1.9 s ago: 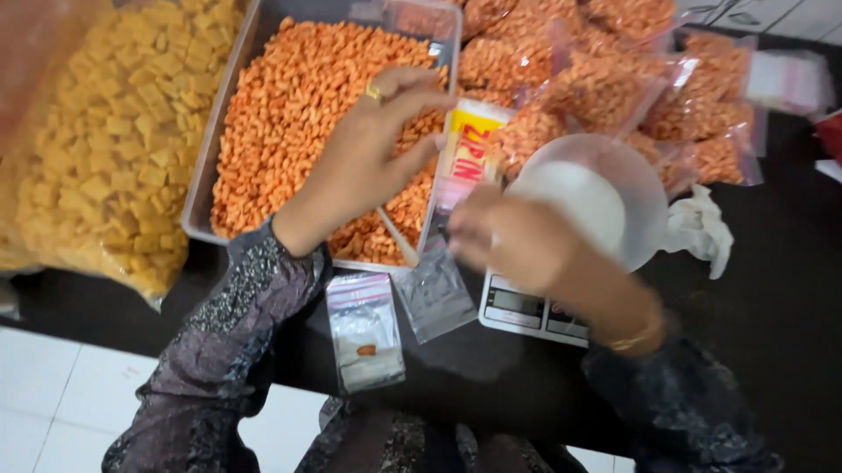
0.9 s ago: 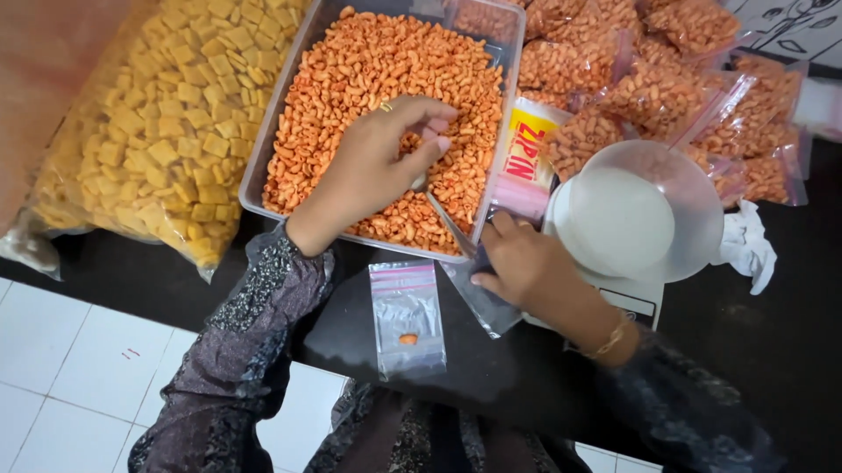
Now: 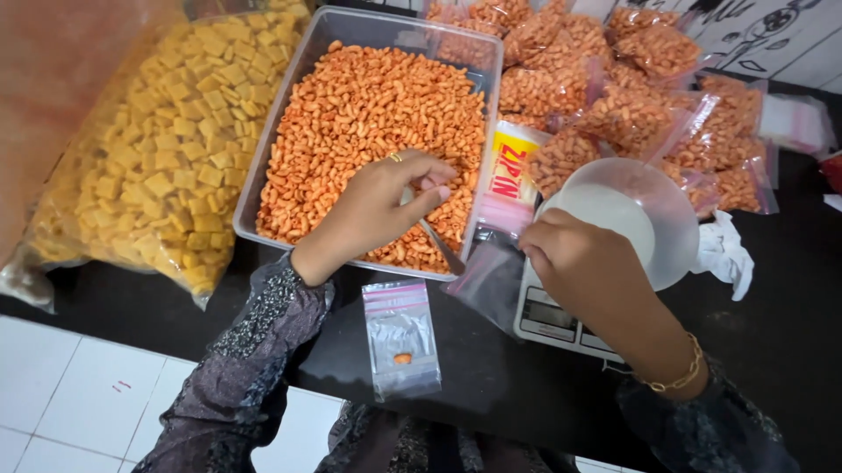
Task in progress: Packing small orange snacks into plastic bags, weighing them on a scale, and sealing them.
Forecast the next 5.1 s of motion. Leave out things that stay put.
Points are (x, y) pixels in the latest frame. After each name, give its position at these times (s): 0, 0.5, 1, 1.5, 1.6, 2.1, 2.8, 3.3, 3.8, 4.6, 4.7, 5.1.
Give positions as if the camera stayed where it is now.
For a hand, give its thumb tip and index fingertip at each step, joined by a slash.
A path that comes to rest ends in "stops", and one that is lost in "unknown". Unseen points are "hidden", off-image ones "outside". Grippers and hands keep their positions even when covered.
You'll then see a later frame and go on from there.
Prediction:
small clear zip bag with pink seal: hidden hidden (509, 197) (387, 145) (377, 137) (395, 167) (395, 170) (393, 171) (393, 163) (388, 161) (394, 153) (341, 113)
metal spoon: (430, 233) (430, 233) (430, 233) (430, 233) (430, 233) (430, 233) (430, 233) (430, 233) (430, 233) (430, 233) (430, 233) (418, 215)
left hand: (446, 194)/(455, 180) (450, 191)/(458, 178) (441, 176)/(463, 160) (392, 100)/(400, 107) (375, 100)/(384, 115) (413, 157)/(409, 148) (399, 137)/(407, 157) (408, 146)/(410, 163) (388, 125)/(402, 149) (384, 120)/(413, 134) (411, 163)/(418, 127) (362, 120)/(343, 80)
right hand: (527, 248)/(521, 247) (497, 283)/(485, 250) (539, 199)/(536, 188) (427, 162)/(439, 156) (427, 161)/(442, 161) (431, 150)/(420, 174) (414, 170)/(422, 161) (415, 151)/(416, 147) (413, 173)/(412, 143) (417, 166)/(414, 159) (419, 162)/(416, 156) (424, 239)/(445, 239)

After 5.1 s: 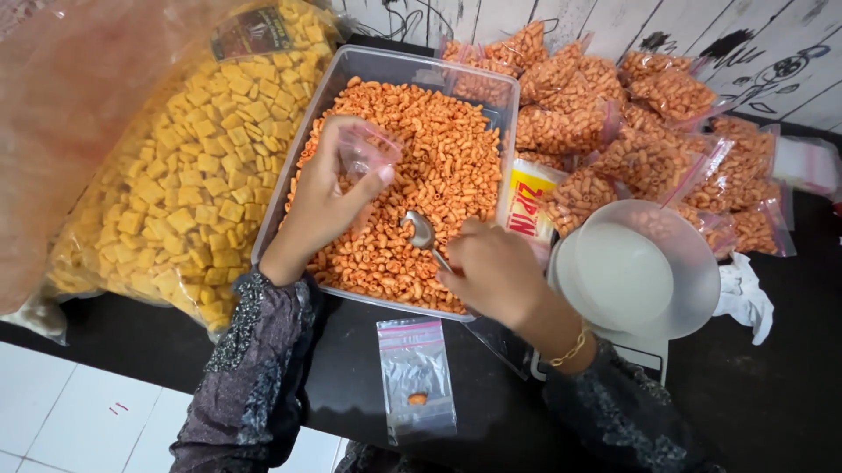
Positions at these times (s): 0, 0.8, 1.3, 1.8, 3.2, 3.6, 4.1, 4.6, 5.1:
small clear zip bag with pink seal: (367, 158) (358, 159) (373, 175) (363, 168) (381, 182) (380, 174) (366, 166) (377, 175) (369, 179)
metal spoon: (435, 252) (439, 237) (473, 170) (487, 160) (460, 148) (481, 230) (449, 221) (404, 148) (408, 158)
left hand: (388, 165)/(370, 126) (397, 183)/(365, 136) (409, 190)/(390, 157) (395, 178)/(378, 152) (409, 200)/(397, 165) (405, 195)/(393, 156) (392, 179)/(375, 143) (407, 193)/(388, 157) (398, 183)/(390, 160)
right hand: (442, 279)/(463, 278) (454, 244)/(447, 241) (532, 157)/(522, 192) (532, 159)/(550, 187) (512, 159)/(523, 181) (505, 226)/(512, 245) (484, 222)/(485, 221) (454, 140)/(452, 148) (444, 153)/(460, 165)

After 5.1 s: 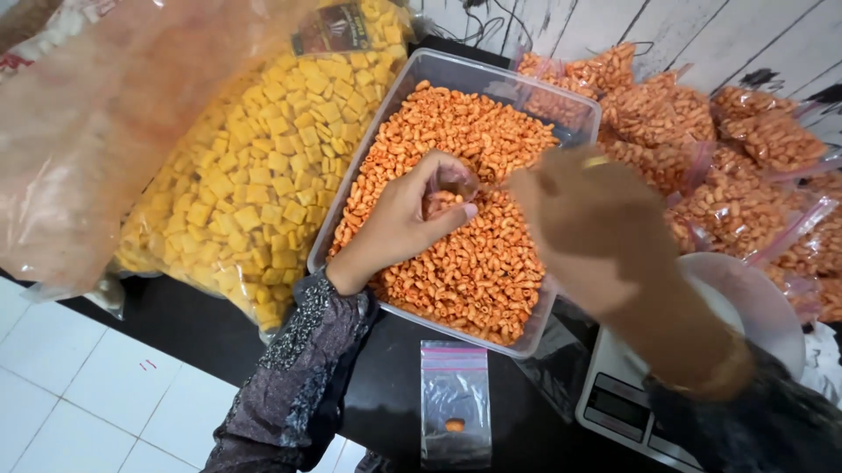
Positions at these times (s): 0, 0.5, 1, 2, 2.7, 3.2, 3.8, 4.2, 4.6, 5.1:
small clear zip bag with pink seal: (445, 200) (429, 179) (433, 180) (436, 180) (453, 195) (447, 193) (451, 213) (448, 224) (440, 240) (431, 191)
metal spoon: (493, 187) (545, 263) (519, 251) (510, 248) (515, 181) (566, 208) (527, 200) (490, 221) (487, 226) (519, 257)
left hand: (476, 209)/(469, 182) (464, 187)/(441, 152) (456, 184)/(446, 158) (460, 190)/(452, 158) (470, 219)/(467, 177) (469, 206)/(463, 169) (482, 237)/(479, 204) (473, 247)/(483, 226) (467, 253)/(495, 223) (390, 140)/(448, 126)
right hand: (531, 184)/(547, 199) (564, 251)/(583, 260) (576, 245)/(569, 263) (522, 248)/(535, 255) (571, 168)/(573, 194) (617, 219)/(612, 246) (590, 201)/(588, 224) (563, 205)/(564, 225) (542, 209)/(536, 226) (550, 273)/(547, 263)

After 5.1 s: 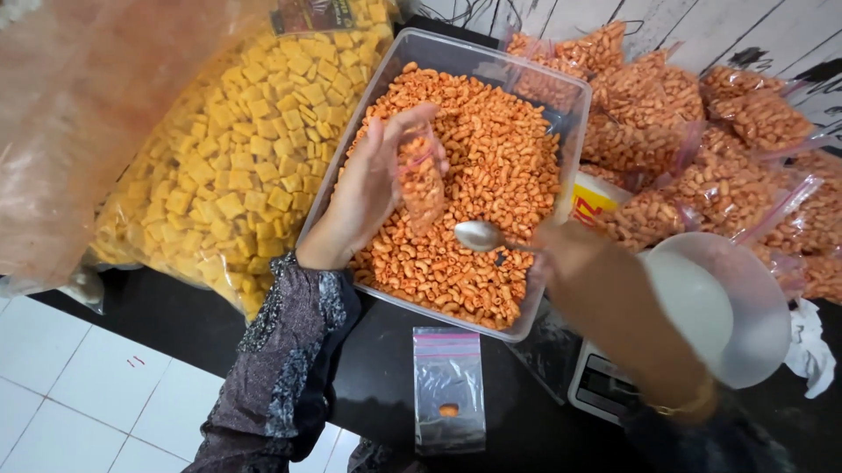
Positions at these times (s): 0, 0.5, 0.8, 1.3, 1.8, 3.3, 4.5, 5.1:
small clear zip bag with pink seal: (420, 177) (465, 198) (497, 208) (488, 202) (507, 204) (725, 312) (718, 314) (742, 230)
metal spoon: (510, 243) (533, 259) stops
left hand: (375, 124)/(436, 110) (428, 187)/(475, 131) (505, 241)/(505, 210) (508, 273)/(501, 177) (508, 264)/(509, 187) (766, 269)/(779, 227) (737, 271)/(741, 225) (742, 259)/(750, 212)
right hand: (542, 259)/(538, 249) (457, 224)/(475, 196) (532, 194)/(533, 190) (536, 193)/(532, 192) (556, 194)/(550, 191) (830, 313)/(793, 284) (751, 289)/(742, 290) outside

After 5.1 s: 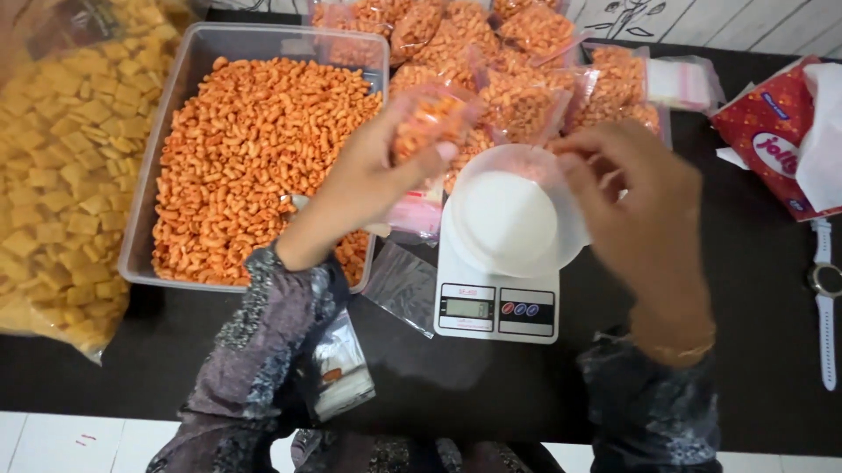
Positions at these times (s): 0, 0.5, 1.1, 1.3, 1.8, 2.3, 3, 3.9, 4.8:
small clear zip bag with pink seal: (429, 125) (400, 128) (441, 156) (445, 159) (455, 153) (454, 157) (444, 146) (515, 213) (521, 211)
left hand: (452, 152)/(458, 109) (420, 139)/(420, 84) (460, 176)/(465, 137) (465, 178)/(466, 144) (473, 171)/(481, 134) (471, 175)/(479, 138) (463, 170)/(469, 129) (464, 135)/(462, 89) (441, 122)/(440, 74)
right hand: (566, 158)/(562, 151) (578, 159)/(576, 162) (542, 307)/(569, 320) (540, 304)/(579, 315) (534, 308)/(571, 323) (536, 310)/(578, 330) (580, 290)/(620, 310) (558, 193)/(569, 195) (572, 179)/(573, 182)

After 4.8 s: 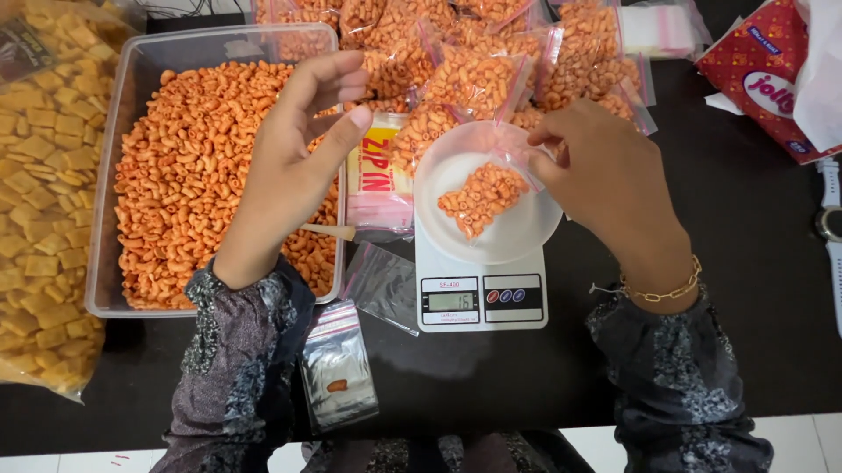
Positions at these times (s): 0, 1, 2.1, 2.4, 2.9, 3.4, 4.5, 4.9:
small clear zip bag with pink seal: (485, 194) (338, 169) (173, 162) (185, 164) (218, 181) (185, 174) (204, 181) (227, 196)
metal spoon: (312, 227) (312, 227) (296, 213) (308, 194) (232, 127) (289, 222) (302, 184) (278, 252)
left hand: (364, 114)/(359, 60) (371, 175)/(340, 129) (194, 163)/(160, 142) (201, 168)/(175, 151) (232, 196)/(215, 168) (211, 183)/(184, 154) (222, 184)/(202, 166) (251, 214)/(219, 168)
right hand: (534, 153)/(537, 157) (326, 151)/(316, 144) (334, 200)/(318, 199) (361, 176)/(343, 175) (298, 125)/(297, 117) (328, 218)/(326, 214) (361, 181)/(362, 188) (316, 217)/(308, 212)

